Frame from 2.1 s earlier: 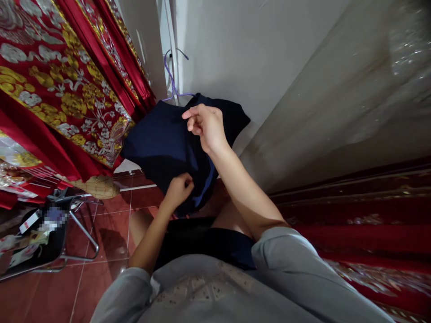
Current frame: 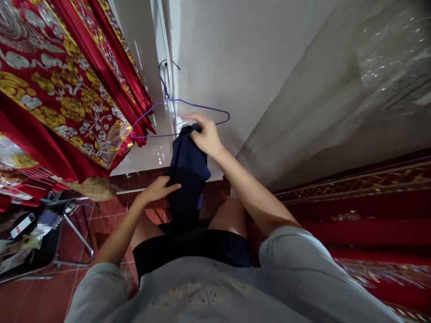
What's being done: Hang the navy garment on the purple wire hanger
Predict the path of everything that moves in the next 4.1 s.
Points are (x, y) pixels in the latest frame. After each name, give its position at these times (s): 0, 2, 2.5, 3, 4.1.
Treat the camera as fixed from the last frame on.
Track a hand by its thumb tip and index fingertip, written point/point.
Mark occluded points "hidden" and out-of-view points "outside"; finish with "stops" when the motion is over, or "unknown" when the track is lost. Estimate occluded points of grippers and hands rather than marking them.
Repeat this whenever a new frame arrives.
navy garment: (188, 170) (190, 155) (195, 154) (188, 150) (177, 161)
purple wire hanger: (173, 106) (169, 109) (171, 106) (168, 105) (201, 105)
left hand: (179, 181)/(179, 182) (141, 125)/(143, 126) (150, 121)/(148, 117) (144, 121)/(142, 119) (150, 140)/(161, 146)
right hand: (190, 132)/(182, 127) (222, 122)/(225, 127) unknown

